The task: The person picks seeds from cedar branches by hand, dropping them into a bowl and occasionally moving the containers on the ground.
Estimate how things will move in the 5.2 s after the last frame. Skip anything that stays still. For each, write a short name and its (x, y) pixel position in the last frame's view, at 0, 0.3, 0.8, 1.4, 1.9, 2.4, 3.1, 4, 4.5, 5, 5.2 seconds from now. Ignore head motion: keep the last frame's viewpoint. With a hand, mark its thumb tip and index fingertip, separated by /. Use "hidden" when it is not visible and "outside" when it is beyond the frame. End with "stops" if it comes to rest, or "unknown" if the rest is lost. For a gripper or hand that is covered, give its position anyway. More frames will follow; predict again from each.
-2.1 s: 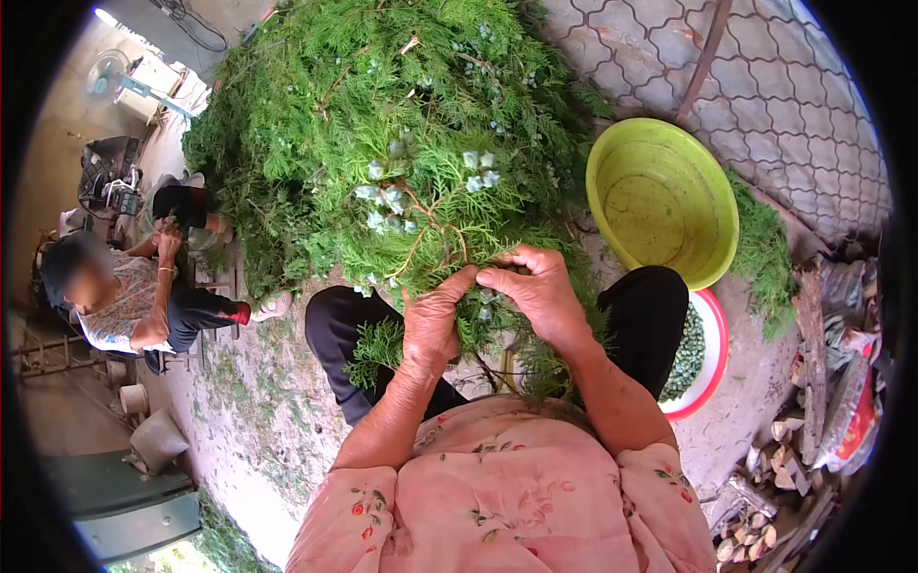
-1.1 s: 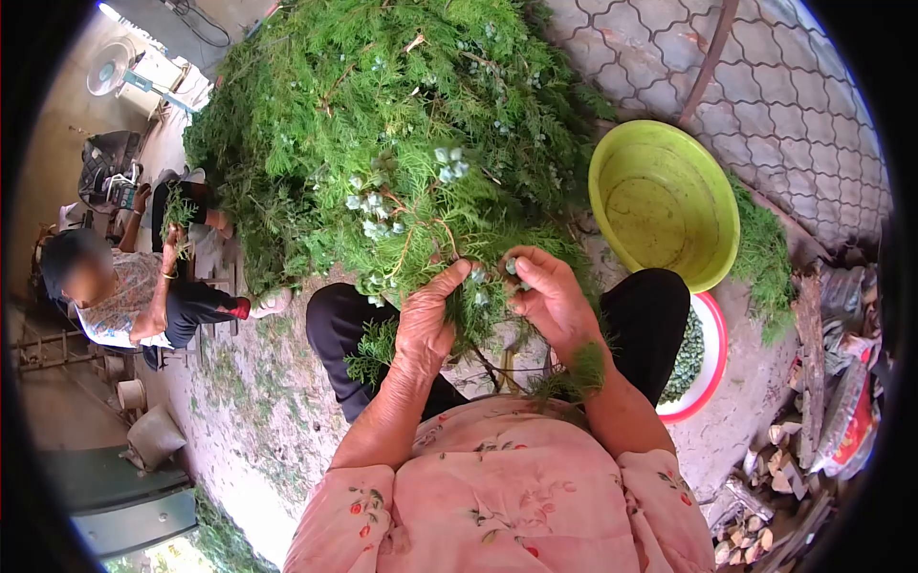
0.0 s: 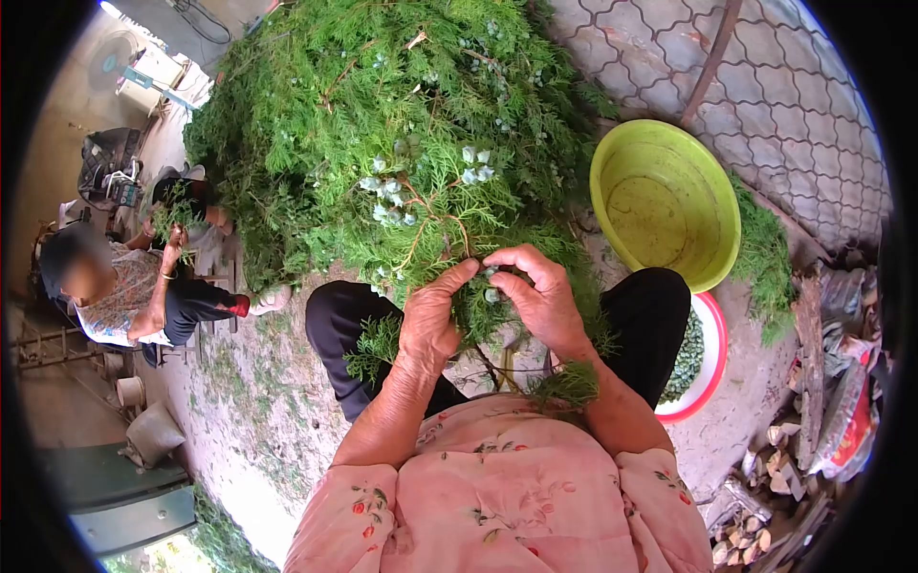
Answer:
cedar branch with seed cones: (452, 241) (439, 240) (458, 242) (450, 241) (441, 246) (437, 249) (450, 252) (432, 246) (475, 235) (486, 232) (493, 238)
left hand: (469, 265)/(469, 256) (460, 261)/(460, 251) (482, 268)/(475, 250) (472, 265)/(471, 254) (461, 262)/(453, 250) (460, 271)/(453, 257) (474, 278)/(466, 267) (438, 272)/(431, 257) (482, 262)/(478, 242) (499, 258)/(509, 246) (517, 286)/(519, 275)
right hand: (494, 280)/(490, 259) (541, 250)/(536, 233) (510, 265)/(504, 254) (509, 261)/(504, 254) (500, 299)/(495, 276) (508, 295)/(509, 276) (488, 298)/(493, 276) (560, 251)/(544, 252) (723, 324)/(711, 325) (689, 272)/(690, 260) (547, 269)/(543, 249)

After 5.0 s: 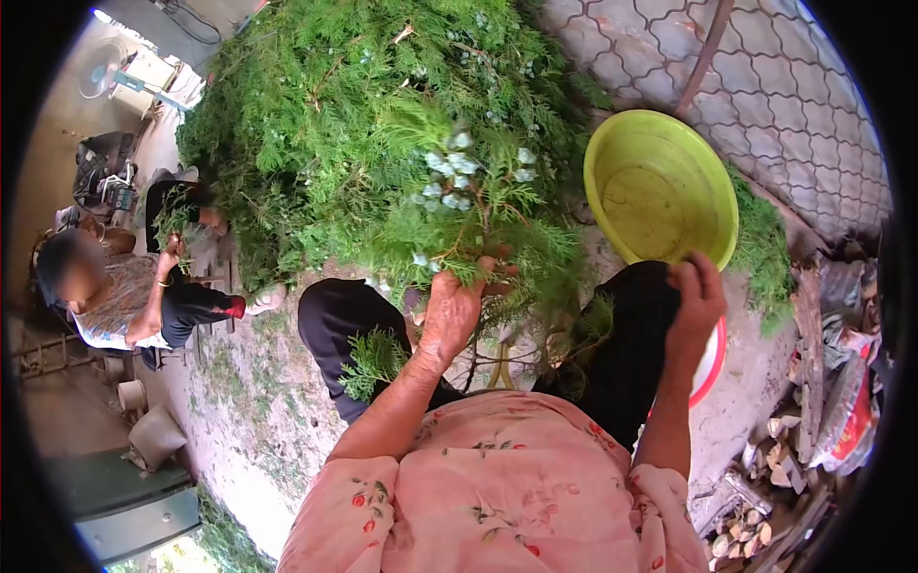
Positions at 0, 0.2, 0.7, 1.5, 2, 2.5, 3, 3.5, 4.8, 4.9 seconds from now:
cedar branch with seed cones: (473, 229) (481, 234) (509, 245) (488, 252) (481, 251) (509, 237) (531, 238) (537, 227) (535, 230) (525, 225)
left hand: (486, 255)/(498, 242) (507, 283)/(509, 271) (504, 264)/(510, 256) (489, 298)/(487, 264) (464, 312)/(481, 282) (496, 298)/(501, 281) (519, 291)/(512, 272) (519, 250)/(510, 235) (510, 286)/(523, 265) (510, 283)/(516, 256)
right hand: (684, 266)/(686, 253) (534, 267)/(530, 247) (548, 245)/(544, 235) (515, 281)/(507, 267) (505, 275)/(516, 255) (522, 275)/(537, 261) (588, 284)/(591, 275) (724, 322)/(728, 311) (538, 282)/(551, 266) (539, 279)/(552, 263)

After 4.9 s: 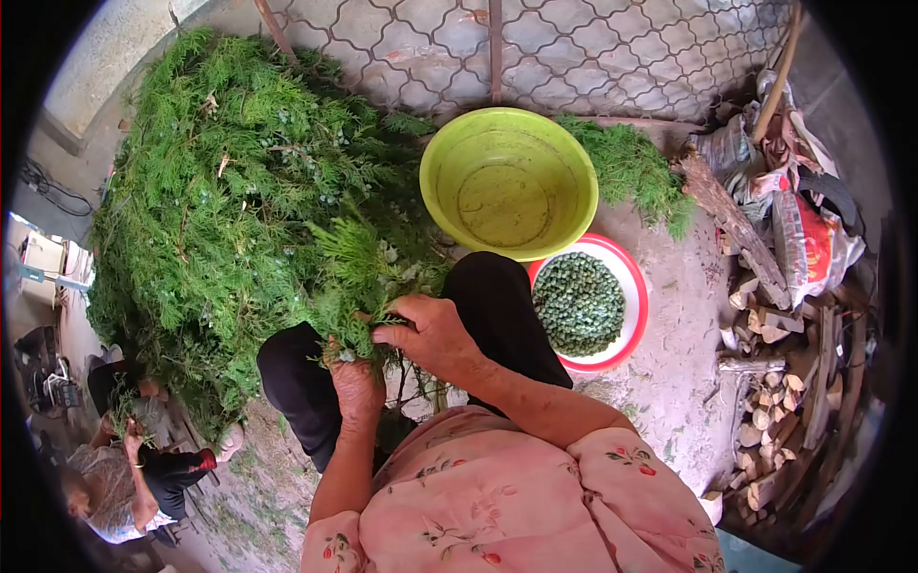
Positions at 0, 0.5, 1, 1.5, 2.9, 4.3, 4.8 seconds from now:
cedar branch with seed cones: (366, 291) (363, 279) (377, 276) (358, 244) (362, 230) (411, 218) (420, 224)
yellow-green plastic basin: (508, 185) (508, 185) (508, 185) (508, 185) (507, 200) (528, 162) (687, 216)
left hand: (378, 343)/(371, 320) (367, 346)/(367, 313) (384, 316)/(377, 296) (357, 267)/(362, 271) (356, 241)/(349, 239) (400, 230)/(393, 220) (399, 233)/(391, 224)
right hand: (382, 334)/(389, 315) (393, 319)/(399, 298) (413, 311)/(416, 294) (589, 282)/(586, 269) (489, 222)/(479, 208) (539, 231)/(539, 226) (669, 265)/(667, 265)

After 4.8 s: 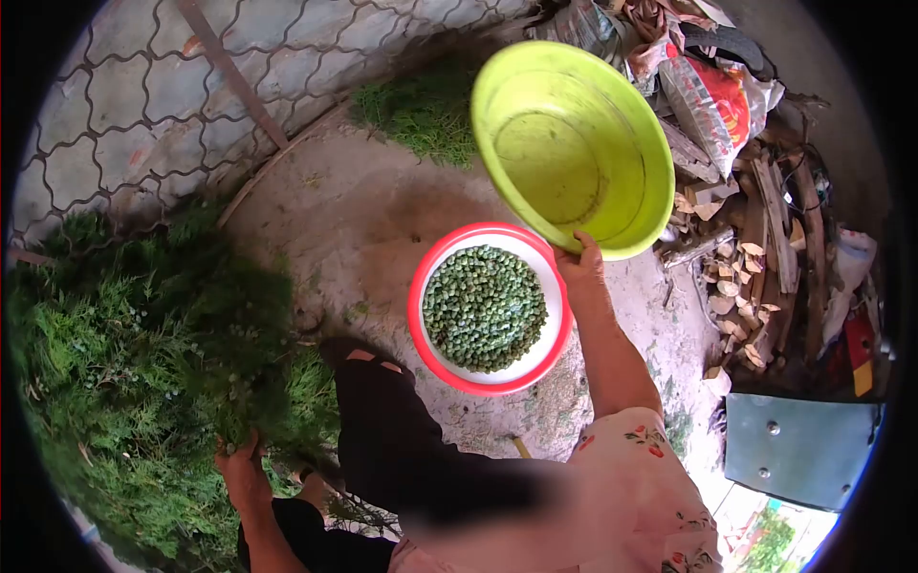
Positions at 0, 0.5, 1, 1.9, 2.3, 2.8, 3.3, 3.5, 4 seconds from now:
cedar branch with seed cones: (258, 398) (270, 395) (271, 397) (256, 398) (240, 400) (191, 455) (162, 503) (165, 511) (164, 500)
yellow-green plastic basin: (572, 149) (599, 186) (587, 195) stops
red-rimmed white bowl of seeds: (489, 308) (489, 308) (489, 308) (427, 279) (365, 267) (346, 281) stops
left hand: (248, 433)/(234, 423) (257, 424)/(235, 417) (264, 423)/(250, 415) (261, 429)/(246, 422) (242, 428)/(231, 420) (182, 486)/(181, 476) (149, 535)/(145, 513) (170, 537)/(143, 518) (172, 534)/(159, 518)
right hand: (577, 230)/(572, 226) (596, 238)/(590, 234) (592, 261)/(581, 267) (492, 312)/(493, 306) (428, 294)/(437, 288) (221, 382)/(225, 377) (198, 521)/(182, 492) (182, 509)/(176, 494) (202, 500)/(211, 499)

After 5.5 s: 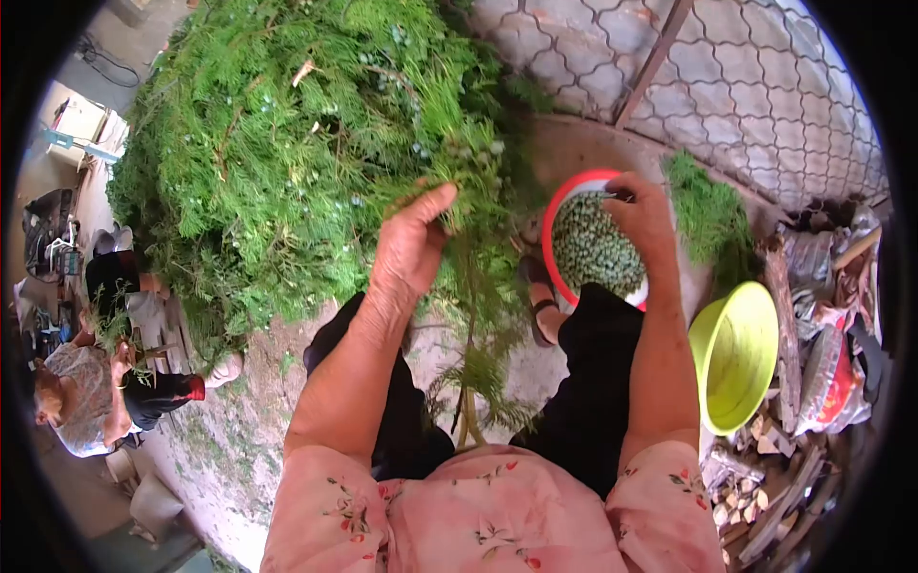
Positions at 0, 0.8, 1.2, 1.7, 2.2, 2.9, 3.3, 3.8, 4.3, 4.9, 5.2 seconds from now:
cedar branch with seed cones: (462, 208) (450, 214) (446, 207) (439, 204) (420, 201) (390, 198) (410, 197) (434, 210) (428, 211) (430, 207) (424, 213)
left hand: (455, 188)/(451, 180) (414, 169)/(415, 164) (394, 168)/(404, 162) (302, 183)/(278, 175) (403, 173)/(402, 171) (324, 166)/(328, 170) (378, 171)/(368, 172) (427, 187)/(419, 179) (420, 182)/(413, 184) (437, 182)/(429, 175) (440, 193)/(435, 193)
right hand: (610, 203)/(610, 185) (472, 274)/(466, 232) (442, 270)/(437, 252) (457, 242)/(460, 221) (454, 237)/(452, 211) (510, 219)/(490, 183) (537, 147)/(536, 127) (482, 189)/(477, 162) (524, 158)/(516, 143) (468, 197)/(472, 181) (462, 199)/(466, 189)

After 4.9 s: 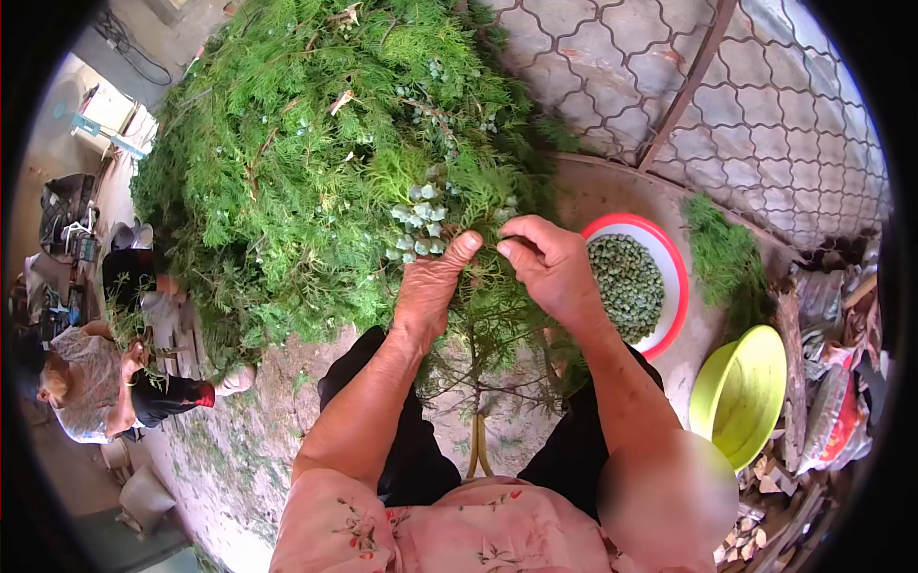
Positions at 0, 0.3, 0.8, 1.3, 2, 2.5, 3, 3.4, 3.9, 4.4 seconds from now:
cedar branch with seed cones: (466, 255) (459, 260) (469, 260) (472, 263) (480, 262) (481, 262) (480, 268) (493, 271) (505, 274) (501, 277)
left hand: (475, 233)/(466, 223) (476, 243)/(470, 241) (486, 246)/(479, 242) (480, 243)/(468, 243) (485, 248)/(477, 246) (481, 247)/(475, 243) (486, 247)/(473, 247) (500, 258)/(490, 253) (513, 262)/(503, 259) (505, 267)/(496, 262)
right hand: (503, 248)/(508, 233) (498, 250)/(501, 241) (510, 243)/(505, 216) (553, 209)/(546, 200) (575, 198)/(568, 200) (516, 237)/(516, 217) (629, 220)/(628, 210) (605, 232)/(606, 214) (570, 243)/(563, 231) (578, 232)/(572, 217)

